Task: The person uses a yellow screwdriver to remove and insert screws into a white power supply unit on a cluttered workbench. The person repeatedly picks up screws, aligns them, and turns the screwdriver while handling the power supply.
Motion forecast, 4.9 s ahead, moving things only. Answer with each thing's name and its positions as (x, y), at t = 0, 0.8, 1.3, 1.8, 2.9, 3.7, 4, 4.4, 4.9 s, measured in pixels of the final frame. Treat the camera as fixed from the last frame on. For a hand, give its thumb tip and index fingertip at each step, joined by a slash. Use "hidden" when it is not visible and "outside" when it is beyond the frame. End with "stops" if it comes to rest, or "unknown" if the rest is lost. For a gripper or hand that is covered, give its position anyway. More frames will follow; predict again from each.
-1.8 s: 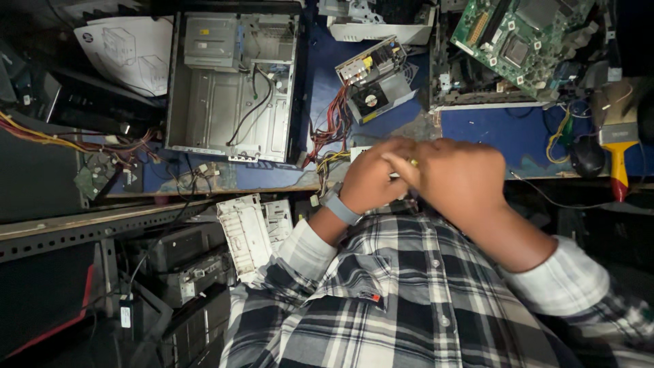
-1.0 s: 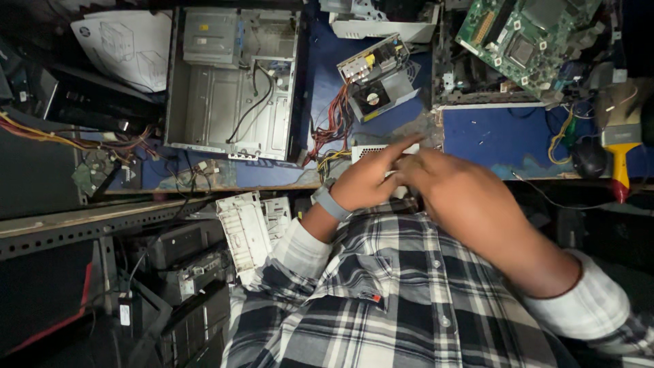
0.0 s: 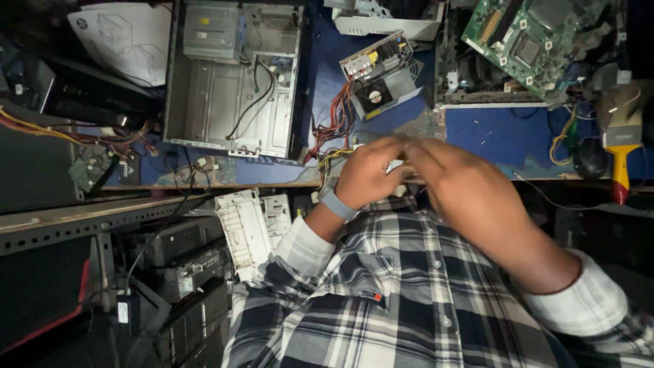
yellow long-shaft screwdriver: hidden (421, 149) (456, 177) (494, 237) (509, 250) (509, 238) (495, 215) (463, 181) (458, 182)
small metal screw: hidden hidden hidden hidden hidden hidden (452, 137) (401, 137) (389, 144)
left hand: (407, 169)/(409, 148) (412, 163)/(420, 138) (359, 177)/(365, 149) (417, 158)/(422, 148) (476, 139)/(471, 140) (487, 149)/(490, 141) (447, 137)/(452, 134) (391, 139)/(398, 135) (381, 144)/(387, 141)
right hand: (426, 178)/(410, 149) (414, 154)/(426, 136) (480, 190)/(496, 174) (527, 303)/(512, 270) (525, 301)/(517, 285) (528, 282)/(516, 276) (520, 265)/(521, 253) (501, 215)/(498, 208) (498, 208)/(494, 205)

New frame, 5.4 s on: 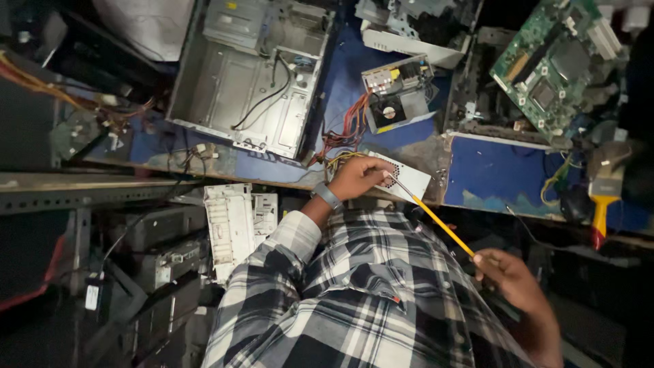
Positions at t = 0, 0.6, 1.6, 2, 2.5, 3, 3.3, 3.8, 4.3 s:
yellow long-shaft screwdriver: (446, 228) (461, 242) (463, 214) (453, 196) (434, 176) (436, 161) (441, 161) (445, 166) (467, 173)
small metal screw: (389, 175) (415, 186) (417, 181) (415, 179) hidden hidden hidden hidden hidden
left hand: (384, 174)/(391, 170) (413, 179)/(416, 180) (413, 175)/(417, 174) (414, 175)/(418, 177) (414, 178)/(415, 158) (430, 169)/(438, 158) (437, 176)/(442, 159) (429, 178)/(445, 156) (376, 192)/(388, 159)
right hand: (478, 260)/(472, 261) (489, 281)/(494, 275) (483, 242)/(500, 244) (495, 228)/(494, 224) (450, 196)/(463, 191) (451, 170)/(449, 152) (430, 152)/(465, 172) (462, 146)/(487, 177) (495, 171)/(521, 169)

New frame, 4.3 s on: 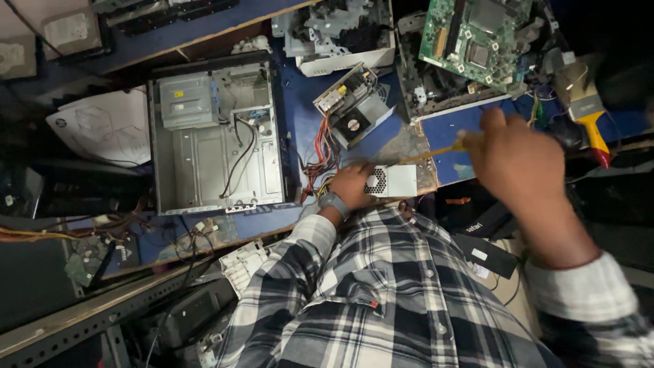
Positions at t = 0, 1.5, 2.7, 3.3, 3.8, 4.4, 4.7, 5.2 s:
yellow long-shaft screwdriver: (446, 150) (432, 152) hidden hidden hidden (399, 142) (397, 141) (395, 148)
left hand: (377, 199)/(375, 164) (427, 162)/(418, 147) (388, 166)/(388, 161) (385, 163)/(383, 153) (394, 158)/(386, 122) (398, 155)/(389, 130) (393, 155)/(388, 129) (398, 168)/(389, 147)
right hand: (470, 138)/(493, 126) (417, 149)/(439, 136) (410, 160)/(395, 142) (400, 152)/(396, 130) (401, 155)/(406, 138) (405, 150)/(394, 128) (387, 156)/(395, 131) (381, 151)/(412, 139)

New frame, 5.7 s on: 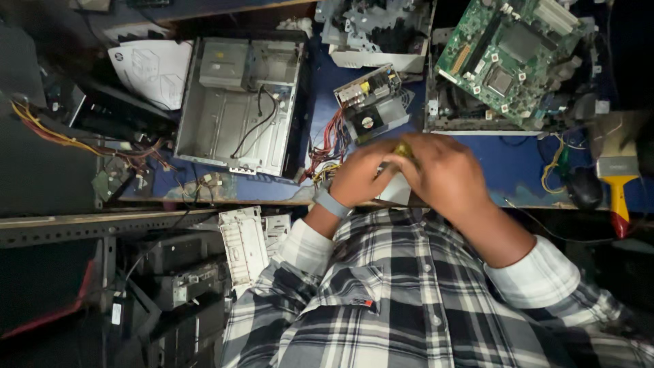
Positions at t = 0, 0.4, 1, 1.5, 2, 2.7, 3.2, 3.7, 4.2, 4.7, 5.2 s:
yellow long-shaft screwdriver: (402, 151) (398, 157) (413, 172) (428, 167) (421, 160) (408, 170) (437, 165) (404, 162) (418, 161) (411, 156) (432, 153)
white power supply unit with honeycomb vent: (384, 185) (384, 185) (391, 191) (395, 192) (400, 191) (399, 190) (398, 190) (400, 190) (394, 188) stops
left hand: (398, 167)/(404, 159) (399, 169)/(403, 159) (368, 201)/(379, 170) (378, 206)/(386, 171) (379, 203)/(384, 177) (380, 203)/(387, 171) (380, 203)/(388, 169) (381, 203)/(385, 174) (411, 188)/(415, 166) (385, 193)/(397, 167) (377, 201)/(385, 170)
right hand: (390, 160)/(404, 144) (392, 165)/(398, 147) (400, 166)/(421, 166) (412, 138)/(406, 137) (401, 167)/(410, 171) (386, 167)/(406, 177) (429, 139)/(426, 154) (381, 163)/(387, 176) (396, 145)/(404, 160) (402, 165)/(420, 150) (409, 146)/(398, 143)

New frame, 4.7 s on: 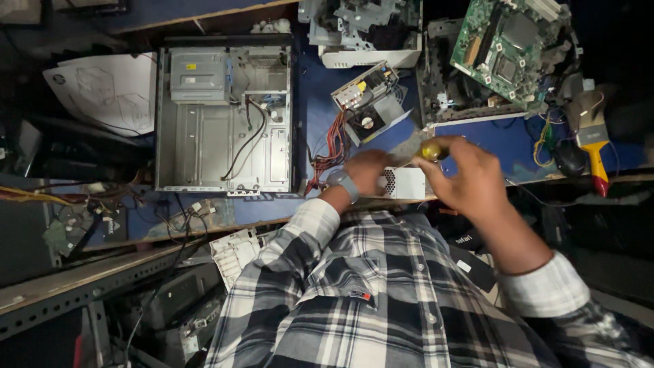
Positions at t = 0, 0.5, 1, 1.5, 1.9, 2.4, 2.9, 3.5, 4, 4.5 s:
yellow long-shaft screwdriver: (426, 152) (441, 146) (431, 159) (440, 156) (436, 155) (427, 155) (428, 156) (435, 155) (438, 146) (431, 167)
left hand: (382, 190)/(389, 163) (374, 200)/(376, 167) (414, 172)/(410, 162) (418, 170)/(420, 155) (414, 164)/(413, 163) (405, 167)/(405, 159) (406, 170)/(407, 162) (414, 168)/(417, 156) (408, 165)/(413, 161) (408, 174)/(410, 166)
right hand: (418, 162)/(435, 145) (416, 142)/(406, 140) (407, 156)/(406, 151) (440, 128)/(432, 152) (412, 165)/(425, 165) (411, 160)/(415, 157) (409, 136)/(412, 153) (437, 127)/(433, 146) (425, 123)/(424, 149) (409, 183)/(428, 179)

